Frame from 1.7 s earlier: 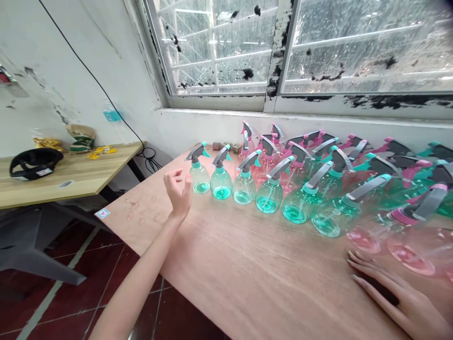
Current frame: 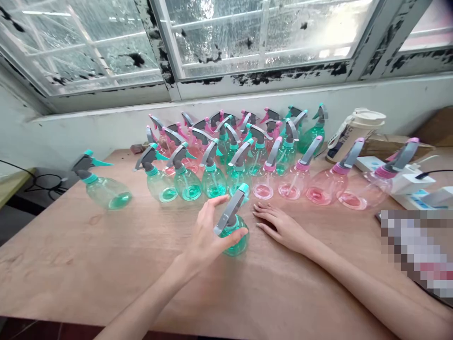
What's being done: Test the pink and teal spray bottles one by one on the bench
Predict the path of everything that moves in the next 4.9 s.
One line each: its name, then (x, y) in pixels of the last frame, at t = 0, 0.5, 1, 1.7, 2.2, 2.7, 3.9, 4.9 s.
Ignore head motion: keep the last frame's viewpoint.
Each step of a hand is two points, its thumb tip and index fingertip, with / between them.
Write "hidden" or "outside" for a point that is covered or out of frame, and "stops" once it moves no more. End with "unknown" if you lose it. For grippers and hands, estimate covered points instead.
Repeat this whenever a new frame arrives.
left hand: (243, 230)/(231, 199) (248, 217)/(252, 201) (249, 212)/(248, 202) (243, 210)/(249, 198) (244, 212)/(251, 197) (244, 208)/(249, 206) (242, 215)/(252, 201) (242, 212)/(249, 201)

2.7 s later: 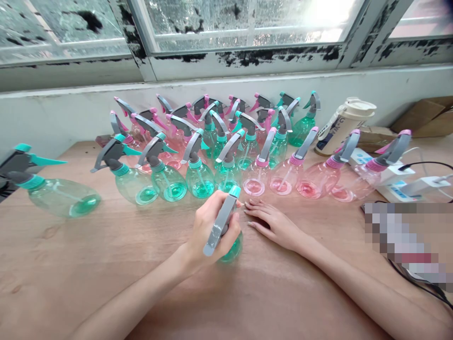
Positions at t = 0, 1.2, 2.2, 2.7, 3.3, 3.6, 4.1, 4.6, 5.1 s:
left hand: (235, 214)/(240, 211) (233, 222)/(244, 205) (233, 219)/(240, 206) (232, 221)/(239, 208) (231, 223)/(241, 210) (234, 219)/(239, 217) (233, 222)/(240, 203) (234, 222)/(242, 206) (237, 219)/(243, 214)

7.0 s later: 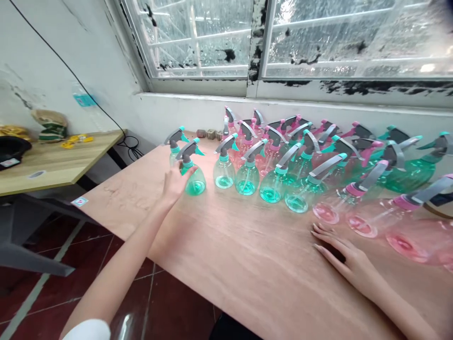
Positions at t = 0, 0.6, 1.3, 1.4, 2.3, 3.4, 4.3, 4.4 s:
teal spray bottle with grey head: (193, 174) (197, 162) stops
teal spray bottle with grey head: (224, 168) (224, 168) (224, 168) (224, 171) (305, 241) (317, 230) stops
left hand: (195, 167)/(187, 163) (195, 163)/(184, 153) (229, 165)/(221, 158) (228, 168)/(219, 161) (323, 259)/(305, 233) (334, 221)/(347, 208) stops

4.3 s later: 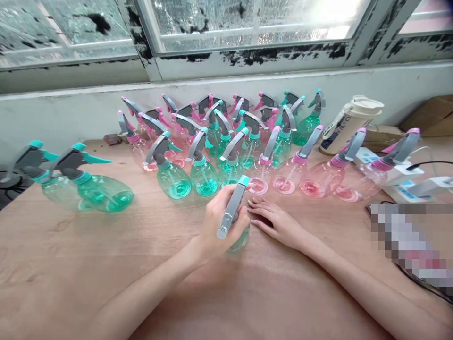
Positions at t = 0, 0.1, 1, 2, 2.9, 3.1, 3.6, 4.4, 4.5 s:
left hand: (245, 208)/(251, 192) (245, 208)/(250, 192) (249, 204)/(251, 201) (245, 208)/(250, 195) (246, 207)/(250, 204) (245, 209)/(249, 198) (244, 211)/(251, 195) (248, 205)/(248, 209) (248, 205)/(249, 208)

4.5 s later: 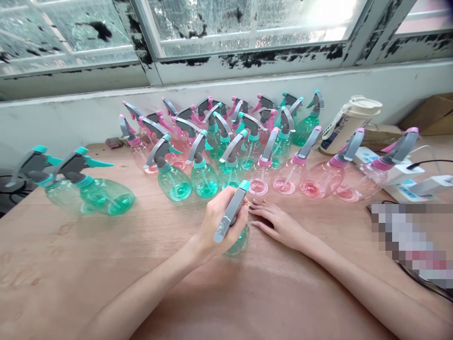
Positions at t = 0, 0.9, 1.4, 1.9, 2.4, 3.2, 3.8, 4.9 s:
teal spray bottle with grey head: (235, 228) (235, 227) (236, 227) (235, 228) (235, 228) (140, 236) (134, 205) (138, 185)
left hand: (248, 206)/(249, 209) (244, 208)/(248, 193) (246, 207)/(250, 198) (247, 209)/(251, 200) (247, 214)/(238, 194) (135, 225)/(138, 220) (128, 194)/(125, 191) (109, 209)/(97, 210)

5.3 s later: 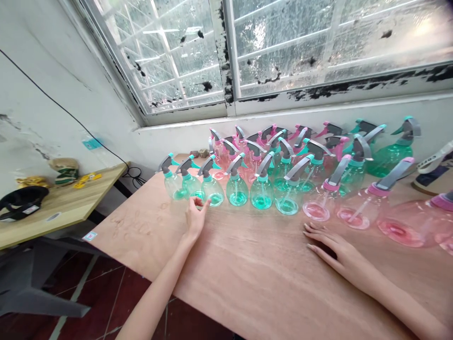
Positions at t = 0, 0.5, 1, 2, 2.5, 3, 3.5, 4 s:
teal spray bottle with grey head: (236, 185) (236, 185) (237, 183) (305, 253) (301, 239) (290, 227) stops
left hand: (208, 198)/(201, 201) (217, 196)/(211, 199) (243, 179)/(233, 172) (335, 266)/(316, 212) (313, 228)/(329, 214) (310, 211)/(310, 213) (304, 218)/(318, 205) (307, 217)/(318, 205)

